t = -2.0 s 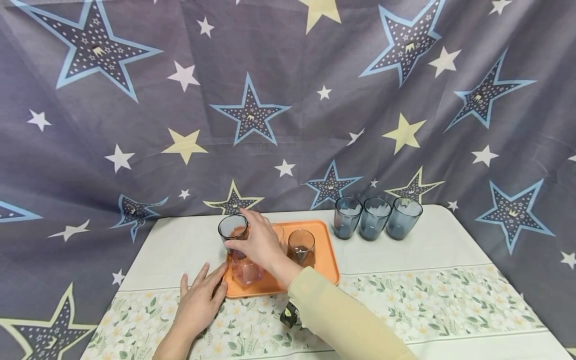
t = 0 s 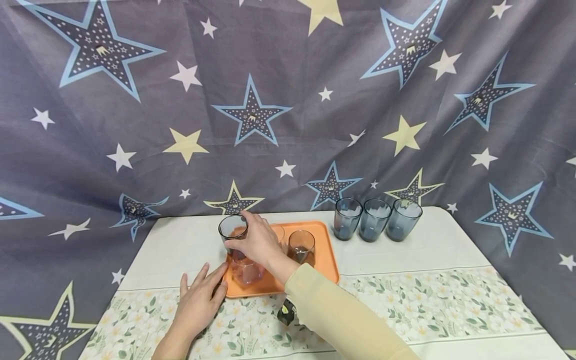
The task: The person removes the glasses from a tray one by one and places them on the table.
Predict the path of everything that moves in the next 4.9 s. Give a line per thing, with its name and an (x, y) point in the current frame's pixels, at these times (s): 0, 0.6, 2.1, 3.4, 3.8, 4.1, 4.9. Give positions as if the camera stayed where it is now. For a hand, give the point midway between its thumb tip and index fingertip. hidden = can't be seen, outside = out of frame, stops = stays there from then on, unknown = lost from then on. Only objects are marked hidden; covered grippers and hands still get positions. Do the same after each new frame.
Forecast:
tall blue-grey glass: (235, 236) (235, 237) (223, 224) (288, 223) (318, 223) (337, 224) (380, 222)
right hand: (228, 224) (228, 226) (215, 213) (279, 209) (310, 209) (329, 211) (374, 207)

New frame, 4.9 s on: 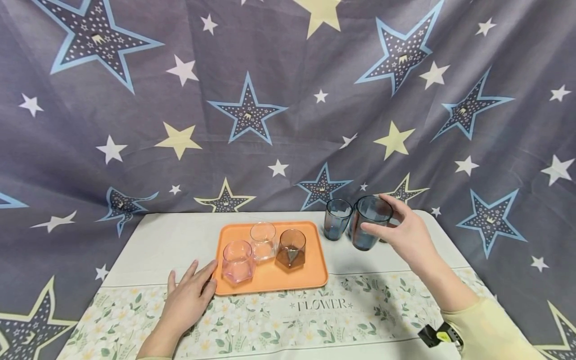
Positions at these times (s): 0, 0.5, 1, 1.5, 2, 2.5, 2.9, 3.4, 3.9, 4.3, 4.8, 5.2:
tall blue-grey glass: (370, 222) (390, 225) (407, 227) (422, 227) (428, 222) (422, 221) stops
right hand: (365, 208) (384, 209) (401, 212) (417, 212) (426, 209) (420, 208) (416, 210) (415, 212) (415, 211) (417, 213) (421, 213) (413, 209)

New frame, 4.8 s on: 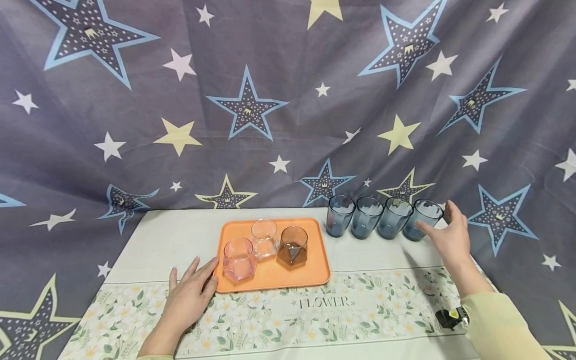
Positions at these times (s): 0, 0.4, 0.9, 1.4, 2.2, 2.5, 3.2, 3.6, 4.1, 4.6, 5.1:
brown faceted glass: (292, 246) (292, 246) (292, 246) (292, 246) (292, 246) (292, 246) (294, 247) (293, 246) (295, 247) (303, 244) (325, 241)
right hand: (427, 210) (419, 206) (386, 207) (350, 209) (304, 218) (295, 225) (288, 236) (288, 239) (288, 240) (297, 236) (317, 233)

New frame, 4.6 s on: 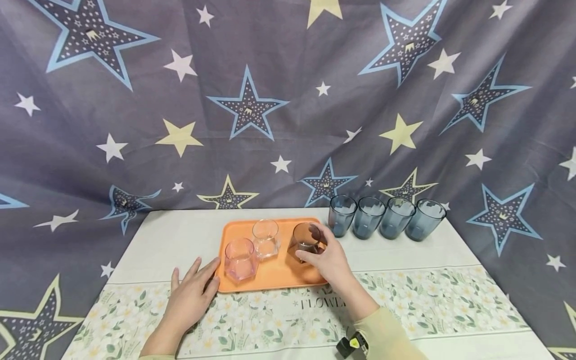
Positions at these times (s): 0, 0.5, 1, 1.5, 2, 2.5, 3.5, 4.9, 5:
brown faceted glass: (304, 244) (325, 241) (341, 244) (344, 247) stops
right hand: (298, 236) (318, 233) (335, 234) (338, 238) (340, 239) (340, 239) (336, 229) (259, 229) (259, 230)

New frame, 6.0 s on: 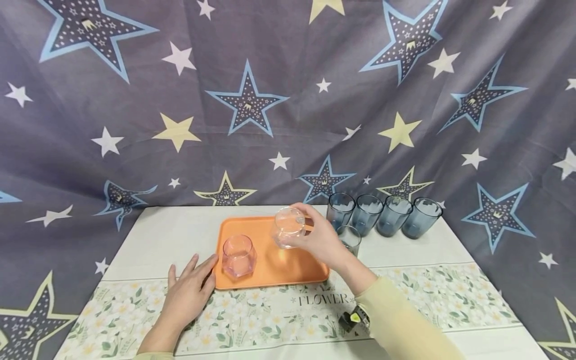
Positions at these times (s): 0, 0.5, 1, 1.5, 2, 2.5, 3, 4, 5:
clear faceted glass: (289, 228) (319, 226) (350, 222) (373, 222) (385, 226) (387, 229) (382, 236) (377, 244) (376, 245)
right hand: (280, 222) (312, 220) (345, 216) (368, 215) (380, 215) (382, 220) (377, 227) (372, 233) (373, 235)

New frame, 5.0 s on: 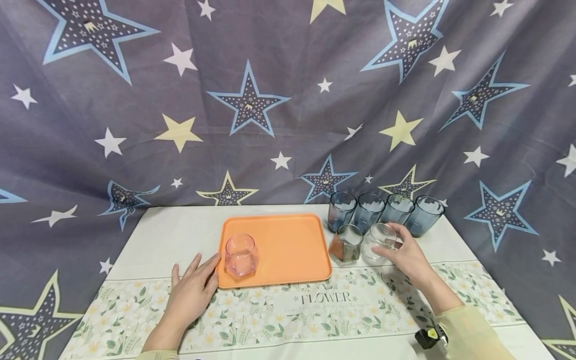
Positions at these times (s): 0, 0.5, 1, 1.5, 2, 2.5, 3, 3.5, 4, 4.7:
right hand: (375, 234) (377, 227) (366, 217) (335, 215) (295, 223) (264, 238) (247, 245) (242, 248) (239, 251) (236, 252)

